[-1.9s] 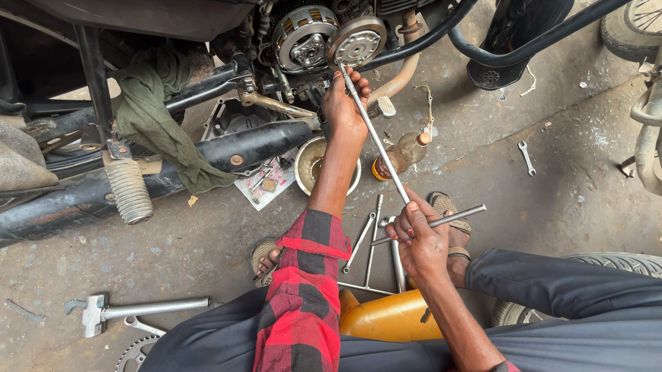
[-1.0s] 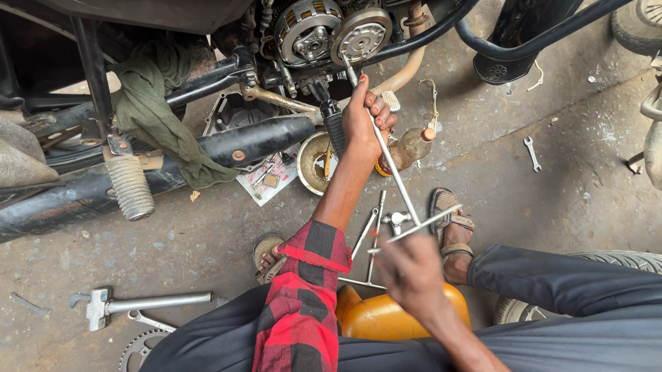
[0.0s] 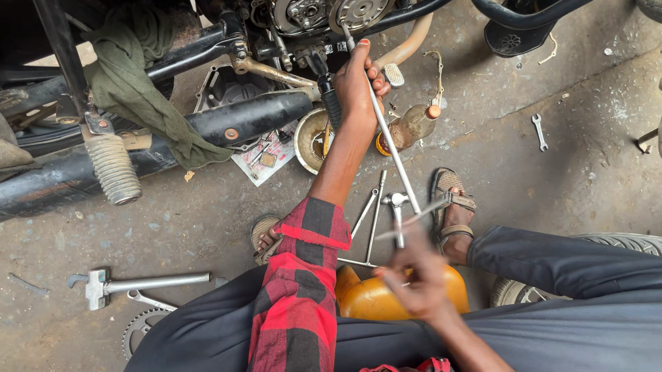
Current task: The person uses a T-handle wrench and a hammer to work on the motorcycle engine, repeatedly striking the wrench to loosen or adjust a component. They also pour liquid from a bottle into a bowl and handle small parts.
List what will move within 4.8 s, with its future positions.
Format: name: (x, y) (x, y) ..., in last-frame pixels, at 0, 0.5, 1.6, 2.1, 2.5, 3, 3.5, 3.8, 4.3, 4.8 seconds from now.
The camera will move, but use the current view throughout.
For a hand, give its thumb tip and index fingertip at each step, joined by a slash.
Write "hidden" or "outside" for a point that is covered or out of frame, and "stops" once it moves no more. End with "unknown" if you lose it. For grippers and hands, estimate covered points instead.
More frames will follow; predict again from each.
steel T-handle wrench: (391, 147) (384, 150) (399, 134) (414, 145) (400, 238) (373, 225) stops
plastic bottle with red label: (409, 129) (409, 129) (409, 129) (409, 129) (409, 129) (409, 129) (407, 131) (443, 125) (430, 130) (437, 128)
left hand: (362, 41)/(364, 65) (350, 35)/(360, 60) unknown
right hand: (397, 252)/(410, 239) (401, 242)/(420, 214) (427, 203)/(424, 172) (460, 208)/(457, 195) (427, 224)/(429, 231) (431, 156)/(401, 171) (428, 119)/(397, 117) (408, 136)/(422, 124) (384, 144)/(416, 118) (389, 143)/(418, 119)

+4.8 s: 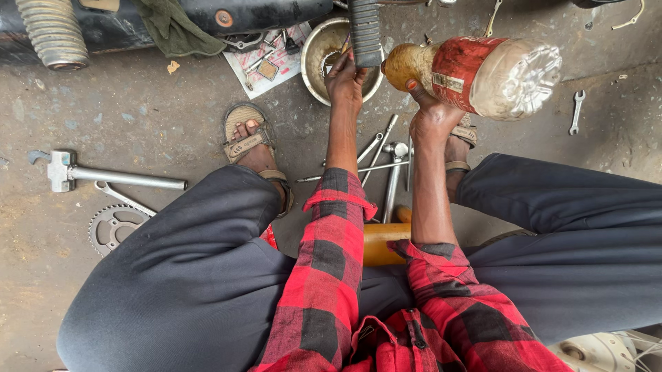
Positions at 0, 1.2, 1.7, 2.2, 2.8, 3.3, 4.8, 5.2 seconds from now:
plastic bottle with red label: (471, 74) (477, 71) (484, 68) (483, 69) (488, 74) (493, 71) (429, 71) (433, 58)
left hand: (353, 46)/(353, 35) (348, 42)/(361, 46) (354, 44)/(365, 42) (354, 43)/(358, 36) (337, 30)/(360, 24) (334, 30)/(360, 24) (325, 38)/(358, 31) (320, 35)/(366, 26)
right hand: (410, 79)/(452, 56) (412, 83)/(456, 59) (419, 81)/(464, 60) (419, 82)/(463, 61) (426, 81)/(475, 59) (428, 80)/(477, 58) (462, 61)/(410, 58) (369, 68)/(378, 51)

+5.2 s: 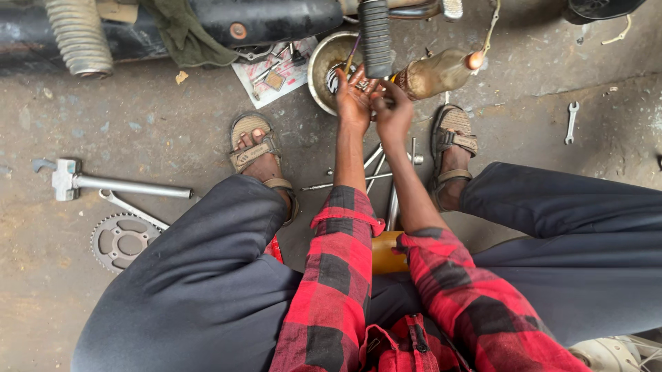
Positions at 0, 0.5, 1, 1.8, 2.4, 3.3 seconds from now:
small metal screws: (362, 87) (352, 85) (347, 87) hidden hidden hidden
left hand: (329, 49)/(372, 41) (316, 55)/(364, 40) (312, 55)/(354, 39) (308, 55)/(339, 30) (291, 48)/(331, 17) (314, 61)/(339, 36)
right hand: (376, 81)/(384, 65) (343, 72)/(343, 59) (339, 78)/(341, 71) (284, 65)/(284, 62) (231, 48)/(234, 48) (311, 102)/(305, 96)

